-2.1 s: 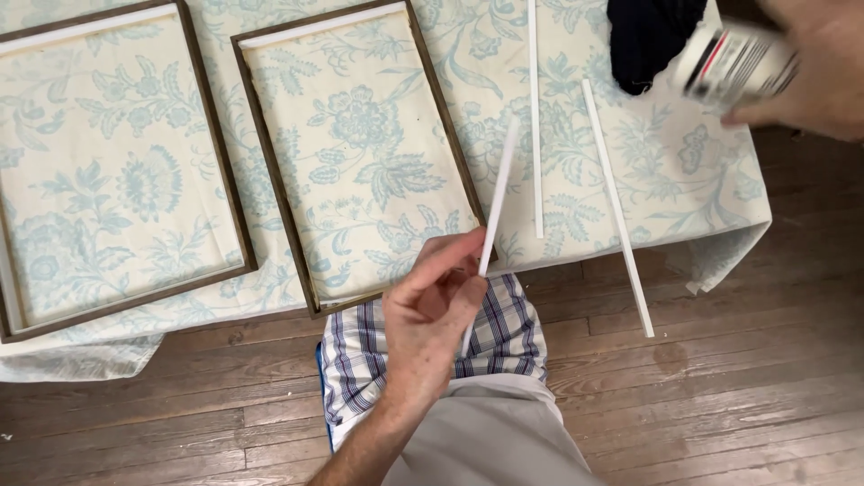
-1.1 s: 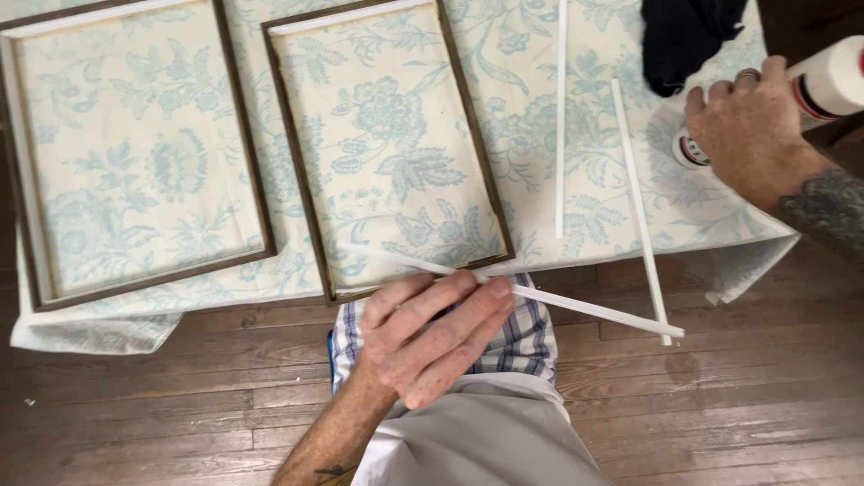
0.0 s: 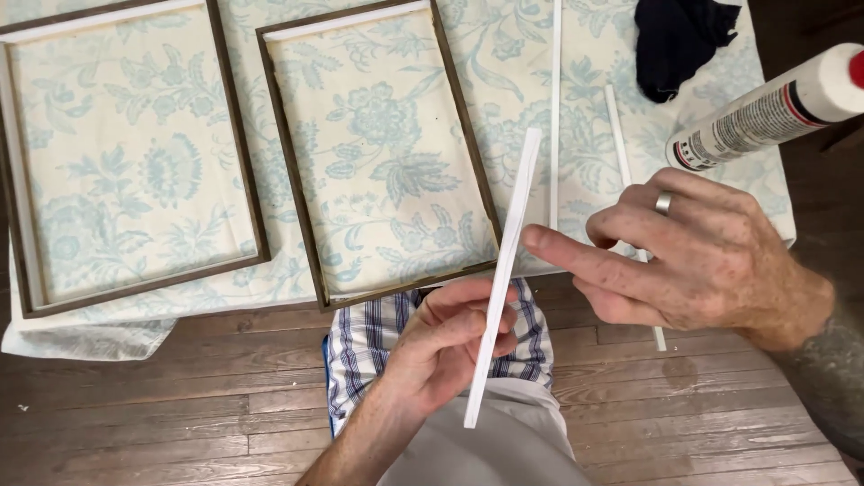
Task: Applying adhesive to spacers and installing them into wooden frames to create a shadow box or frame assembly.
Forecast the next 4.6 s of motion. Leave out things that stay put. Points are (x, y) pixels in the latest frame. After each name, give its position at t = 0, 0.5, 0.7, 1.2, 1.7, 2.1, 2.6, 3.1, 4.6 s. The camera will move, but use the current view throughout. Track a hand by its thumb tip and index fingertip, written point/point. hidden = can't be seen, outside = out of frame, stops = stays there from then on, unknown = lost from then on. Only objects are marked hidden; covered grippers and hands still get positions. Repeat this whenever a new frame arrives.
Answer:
short white spacer strip: (502, 277) (503, 290) (507, 292) (501, 294) (503, 298) (498, 294) (497, 290) (499, 290) (493, 278)
left hand: (486, 321)/(499, 285) (483, 334)/(499, 298) (487, 337)/(501, 300) (484, 334)/(498, 298) (481, 338)/(497, 299) (476, 335)/(492, 295) (477, 334)/(492, 295) (477, 334)/(492, 295) (469, 334)/(483, 301)
right hand: (577, 256)/(535, 235) (609, 254)/(558, 171) (605, 226)/(561, 124) (622, 245)/(562, 194) (593, 306)/(527, 230) (595, 330)/(522, 252) (599, 351)/(521, 256) (578, 334)/(503, 272) (604, 247)/(546, 127)

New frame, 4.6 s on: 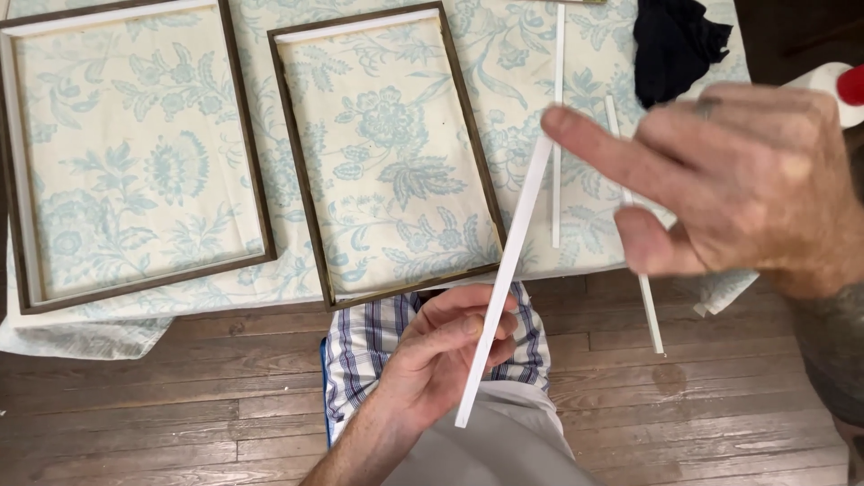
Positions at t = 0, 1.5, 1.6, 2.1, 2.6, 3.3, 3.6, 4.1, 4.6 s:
short white spacer strip: (506, 273) (500, 275) (501, 278) (489, 270) (476, 272) (473, 280) (466, 265) (454, 247) (449, 240)
left hand: (483, 327)/(496, 295) (483, 325)/(491, 288) (487, 328)/(499, 289) (481, 316)/(491, 284) (476, 318)/(482, 282) (471, 312)/(475, 279) (461, 294)/(459, 248) (453, 274)/(446, 234) (448, 268)/(445, 226)
right hand: (620, 240)/(564, 125) (571, 363)/(504, 311) (579, 360)/(508, 302) (600, 411)/(509, 328) (582, 332)/(506, 288) (605, 383)/(510, 340) (585, 402)/(500, 367) (573, 381)/(502, 346) (559, 375)/(486, 361)

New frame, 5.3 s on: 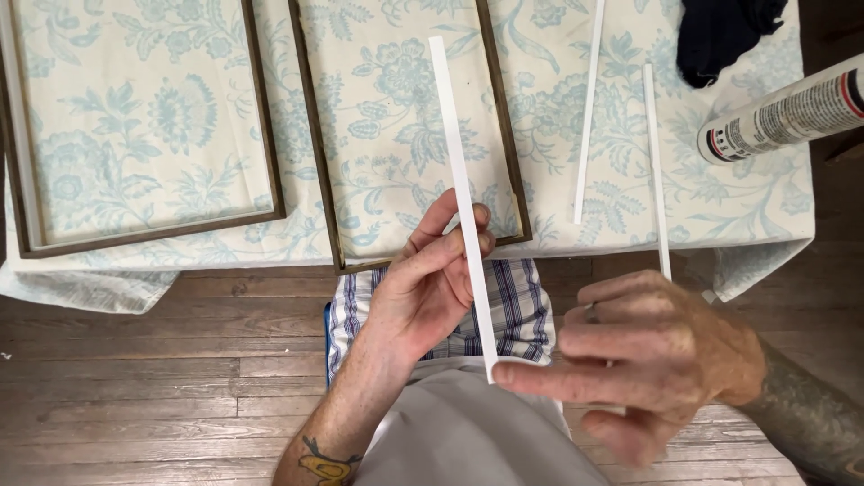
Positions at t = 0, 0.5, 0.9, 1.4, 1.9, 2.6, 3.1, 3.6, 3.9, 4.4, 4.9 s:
short white spacer strip: (466, 211) (466, 217) (470, 219) (473, 226) (482, 241) (489, 265) (475, 191) (438, 228) (437, 230) (432, 232) (429, 240)
left hand: (462, 242)/(461, 196) (462, 253)/(461, 202) (467, 261)/(464, 209) (469, 274)/(467, 224) (476, 293)/(479, 244) (482, 311)/(491, 269) (440, 215)/(465, 190) (425, 239)/(446, 223) (421, 243)/(444, 228) (417, 246)/(442, 228) (426, 253)/(441, 244)
right hand: (587, 422)/(514, 377) (580, 408)/(506, 351) (580, 383)/(498, 324) (579, 349)/(497, 277) (586, 358)/(498, 283) (601, 350)/(512, 230) (673, 174)/(674, 91) (560, 221)/(587, 151) (514, 248)/(545, 154) (508, 250)/(525, 168) (515, 249)/(507, 179)

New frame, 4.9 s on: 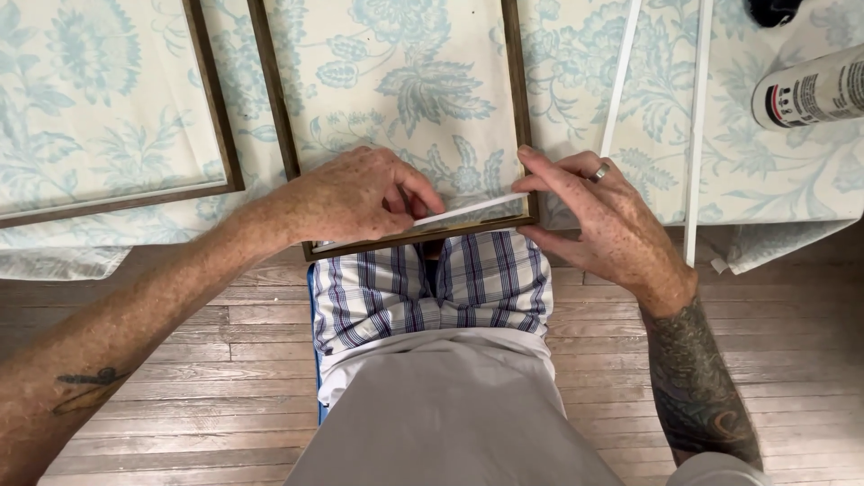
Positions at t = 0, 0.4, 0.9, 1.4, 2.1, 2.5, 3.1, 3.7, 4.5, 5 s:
short white spacer strip: (425, 220) (430, 228) (433, 235) (446, 236) (449, 220) (443, 217) (430, 221) (442, 219) (547, 240) (547, 240)
dark wooden frame: (398, 81) (398, 81) (398, 81) (398, 81) (398, 81) (398, 81) (398, 81) (458, 2) (437, 67) (429, 96)
long white spacer strip: (625, 61) (625, 61) (625, 61) (625, 61) (625, 61) (625, 61) (625, 61) (625, 61) (625, 61) outside
left hand: (421, 235)/(439, 222) (424, 238)/(443, 229) (421, 235)/(442, 231) (422, 261)/(433, 227) (399, 216)/(416, 158) (361, 196)/(354, 137) (376, 205)/(386, 196) (390, 223)/(393, 212) (345, 273)/(396, 216) (384, 272)/(377, 272)
right hand: (526, 229)/(525, 151) (531, 227)/(507, 156) (532, 232)/(494, 171) (539, 234)/(500, 169) (523, 209)/(514, 141) (511, 211)/(500, 139) (457, 233)/(428, 155) (507, 225)/(511, 147) (648, 139)/(732, 63) (671, 112)/(735, 32)

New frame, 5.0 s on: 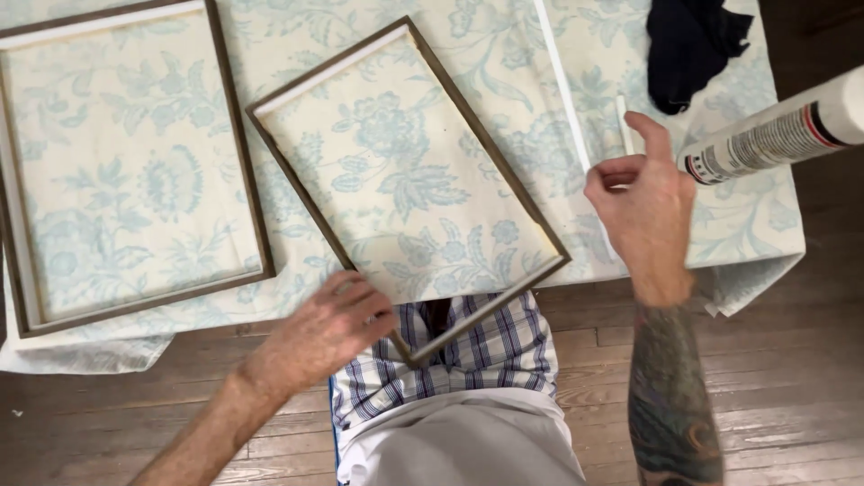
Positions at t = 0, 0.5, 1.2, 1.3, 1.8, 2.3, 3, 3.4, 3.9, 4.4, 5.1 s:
dark wooden frame: (409, 189) (421, 190) (423, 182) (424, 177) (433, 180) stops
long white spacer strip: (570, 108) (483, 129) (475, 118) (475, 127) (478, 131) (481, 131) (488, 137) (495, 141) (495, 135) (491, 134) (485, 127)
left hand: (385, 331)/(380, 331) (422, 321)/(429, 324) (505, 136)/(512, 129) (505, 137)/(516, 131) (532, 190)/(552, 190) (539, 185)/(554, 188) (542, 193)/(557, 192) (556, 200)/(554, 205) (556, 196)/(556, 201) (548, 192)/(552, 198) (554, 182)/(547, 185)
right hand: (597, 182)/(626, 124) (531, 172)/(530, 115) (548, 161)/(567, 108) (602, 167)/(630, 117) (627, 231)/(655, 184) (632, 237)/(660, 190) (591, 233)/(637, 179) (578, 233)/(604, 192) (578, 229)/(607, 188) (577, 222)/(604, 185) (577, 229)/(615, 178)

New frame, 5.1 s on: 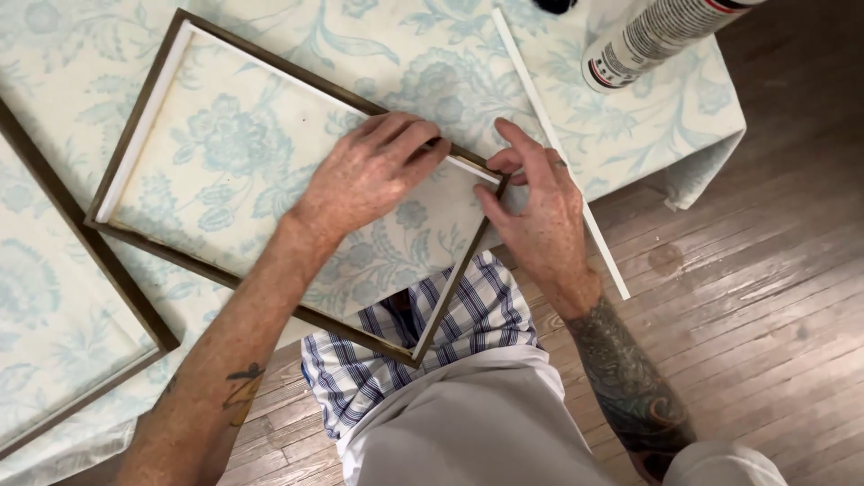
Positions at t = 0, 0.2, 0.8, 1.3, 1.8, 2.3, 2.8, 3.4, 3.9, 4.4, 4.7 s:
dark wooden frame: (298, 189) (298, 189) (298, 189) (298, 189) (308, 169) (288, 173) (300, 169) (313, 170) (318, 168) stops
long white spacer strip: (343, 104) (344, 103) (350, 101) (370, 159) (310, 258) (290, 261) (278, 264) (287, 262) (294, 262) (277, 265) (310, 152)
left hand: (435, 148)/(432, 152) (438, 147)/(436, 152) (431, 143)/(430, 149) (363, 349)/(353, 286) (345, 293)/(350, 282) (321, 288)/(324, 274) (349, 298)/(339, 266) (392, 290)/(405, 282) (392, 290)/(407, 283) (378, 316)/(386, 307) (446, 318)/(419, 294)
right hand: (482, 190)/(501, 124) (487, 186)/(502, 122) (488, 181)/(503, 122) (523, 233)/(533, 220) (462, 285)/(470, 234) (459, 289)/(462, 238) (443, 292)/(439, 246) (446, 314)/(429, 259) (446, 302)/(433, 255) (462, 287)/(460, 247) (484, 231)/(494, 191)

